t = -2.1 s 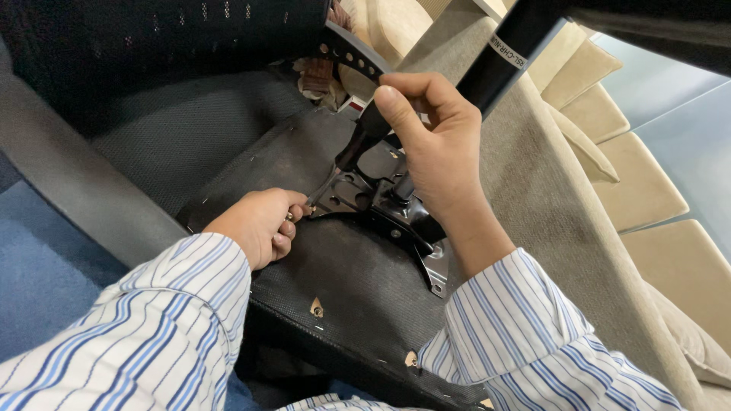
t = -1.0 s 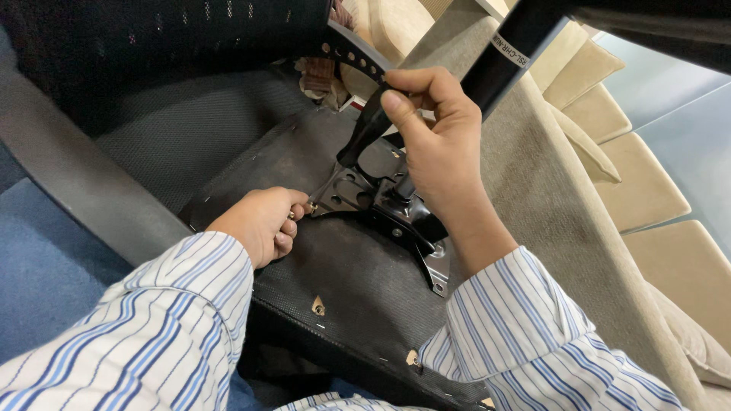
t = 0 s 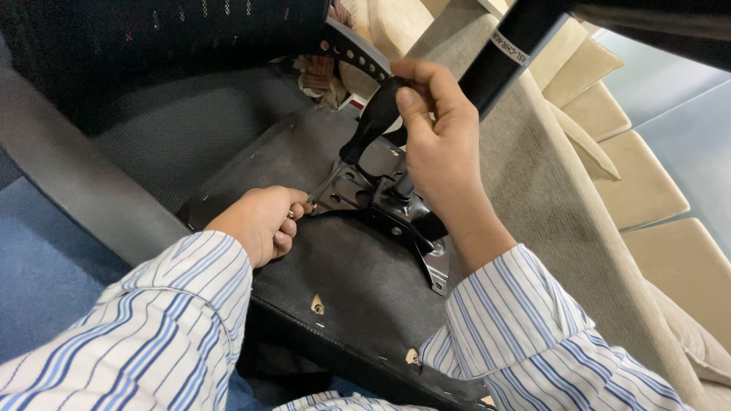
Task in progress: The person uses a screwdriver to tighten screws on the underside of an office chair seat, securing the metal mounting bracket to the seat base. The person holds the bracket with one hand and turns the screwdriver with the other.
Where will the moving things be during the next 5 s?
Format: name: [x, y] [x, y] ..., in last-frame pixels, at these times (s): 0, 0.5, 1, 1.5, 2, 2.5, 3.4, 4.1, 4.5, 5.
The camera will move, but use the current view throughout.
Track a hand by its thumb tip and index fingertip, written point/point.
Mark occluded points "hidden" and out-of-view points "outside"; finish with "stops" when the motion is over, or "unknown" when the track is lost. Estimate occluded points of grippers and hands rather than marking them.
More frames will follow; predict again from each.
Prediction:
right hand: [399, 93]/[393, 69] [390, 88]/[388, 75] [402, 93]/[388, 72] [394, 96]/[381, 86] [402, 98]/[386, 94] [398, 101]/[383, 97] [382, 113]/[381, 101] [378, 116]/[384, 121] [372, 135]/[370, 124] [375, 155]/[367, 133]

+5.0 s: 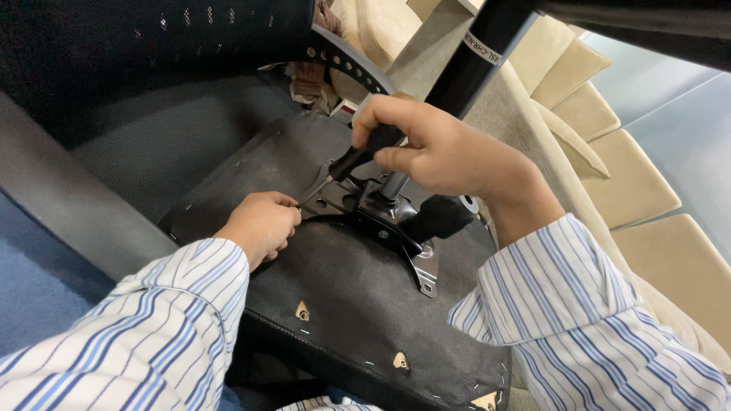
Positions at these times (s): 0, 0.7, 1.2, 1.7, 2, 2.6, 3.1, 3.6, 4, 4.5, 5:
black-handled screwdriver: [347, 163] [338, 161] [348, 172] [385, 232] [386, 233] [452, 309] [424, 318] [443, 309] [448, 309] stops
left hand: [295, 218]/[297, 209] [289, 218]/[291, 215] [291, 219]/[289, 214] [291, 209]/[282, 208] [297, 209]/[277, 212] [294, 202]/[299, 200] [296, 207]/[305, 207] [299, 213]/[307, 202] [301, 213]/[310, 209] [293, 210]/[293, 207] [293, 209]/[294, 207]
right hand: [361, 161]/[353, 139] [345, 120]/[348, 97] [368, 147]/[376, 117] [463, 231]/[451, 223] [464, 235]/[454, 229] [471, 252]/[450, 254] [424, 233]/[420, 235] [401, 248]/[411, 249] [406, 253]/[416, 253] stops

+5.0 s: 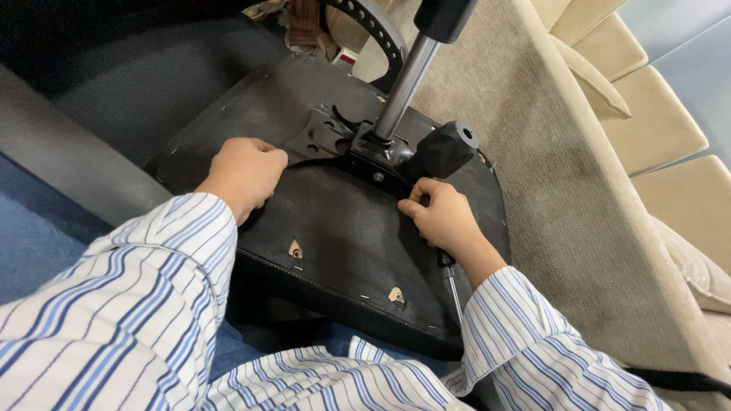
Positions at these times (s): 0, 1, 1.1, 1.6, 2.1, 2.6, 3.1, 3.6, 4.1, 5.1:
left hand: [278, 160]/[281, 159] [278, 159]/[277, 157] [278, 159]/[277, 158] [282, 162]/[277, 157] [260, 148]/[258, 150] [277, 163]/[278, 162] [300, 169]/[299, 170] [307, 169]/[302, 170] [307, 174]/[302, 175] [293, 162]/[284, 165]

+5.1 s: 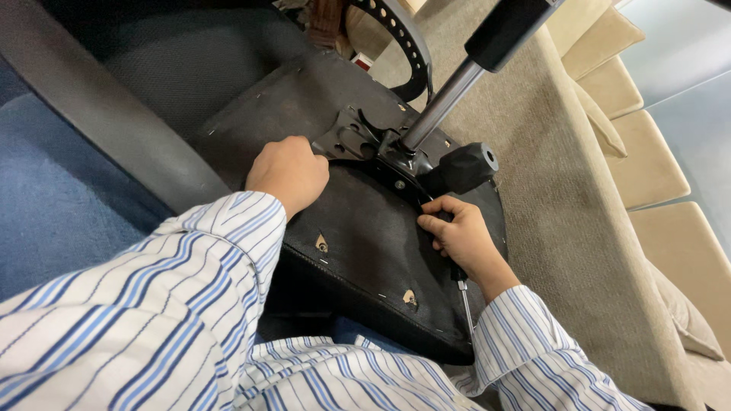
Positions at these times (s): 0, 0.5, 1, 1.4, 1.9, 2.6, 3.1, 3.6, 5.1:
left hand: [315, 160]/[303, 162] [312, 167]/[306, 163] [313, 166]/[304, 154] [306, 155]/[284, 145] [315, 148]/[297, 151] [306, 150]/[303, 153] [316, 139]/[291, 143] [318, 149]/[292, 143] [319, 145]/[318, 147]

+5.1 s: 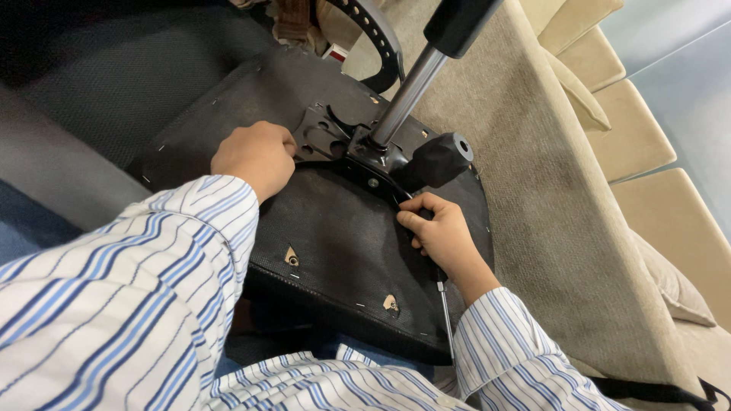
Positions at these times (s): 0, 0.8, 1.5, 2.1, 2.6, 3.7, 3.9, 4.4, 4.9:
black-handled screwdriver: [439, 276] [438, 276] [439, 279] [467, 361] [479, 371] [404, 293] [376, 286] [397, 287] [616, 269]
left hand: [287, 151]/[288, 153] [262, 144]/[253, 149] [261, 152]/[265, 157] [263, 152]/[269, 154] [270, 163]/[272, 156] [280, 170]/[281, 168] [278, 165]/[267, 165] [280, 169]/[272, 167] [277, 175]/[269, 173]
right hand: [399, 217]/[398, 212] [400, 217]/[399, 212] [395, 222]/[403, 218] [388, 325]/[410, 258] [412, 327]/[417, 269] [346, 244]/[352, 221] [335, 225]/[339, 213] [373, 196]/[376, 200] outside/[718, 199]

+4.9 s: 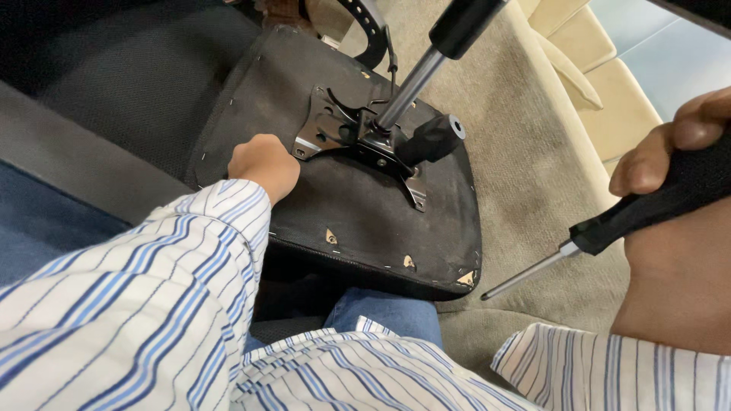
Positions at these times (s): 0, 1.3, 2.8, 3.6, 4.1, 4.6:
black-handled screwdriver: [605, 228] [377, 268] [384, 269] [344, 219] stops
small metal screw: hidden hidden [284, 131] [294, 145] stops
left hand: [282, 163]/[274, 161] [310, 179]/[317, 173] [291, 137]/[289, 130] [286, 143]/[291, 136] [293, 146]/[291, 139] [292, 147]/[289, 143]
right hand: outside/[694, 160] [314, 221]/[325, 215] [317, 222]/[326, 219] stops

